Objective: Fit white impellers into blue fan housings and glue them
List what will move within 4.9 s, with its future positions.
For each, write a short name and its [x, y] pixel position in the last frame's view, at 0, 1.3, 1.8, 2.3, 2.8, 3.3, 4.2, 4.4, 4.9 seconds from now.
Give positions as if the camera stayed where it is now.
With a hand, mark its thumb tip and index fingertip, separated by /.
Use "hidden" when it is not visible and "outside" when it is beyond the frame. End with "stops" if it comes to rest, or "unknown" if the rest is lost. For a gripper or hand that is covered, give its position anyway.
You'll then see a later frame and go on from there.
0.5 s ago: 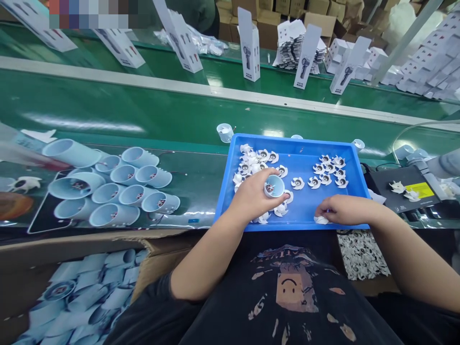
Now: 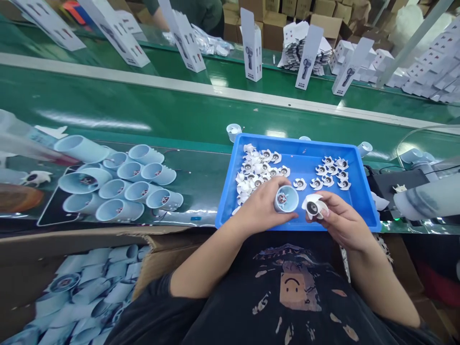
light blue fan housing: [286, 199] [187, 109] [196, 131] stops
light blue fan housing: [81, 149] hidden hidden [170, 99] [327, 199] [337, 236] [253, 173] [259, 172] [264, 174]
translucent glue dispenser with green cap: [428, 199] hidden hidden hidden outside hidden [435, 203] [416, 196] [416, 196]
left hand: [294, 212]/[291, 188] [198, 115]/[179, 94] [134, 109]/[119, 96] [190, 110]/[173, 61] [320, 212]/[349, 188] [355, 250]/[355, 228] [270, 179]/[260, 163] [273, 179]/[265, 163] [274, 184]/[270, 165]

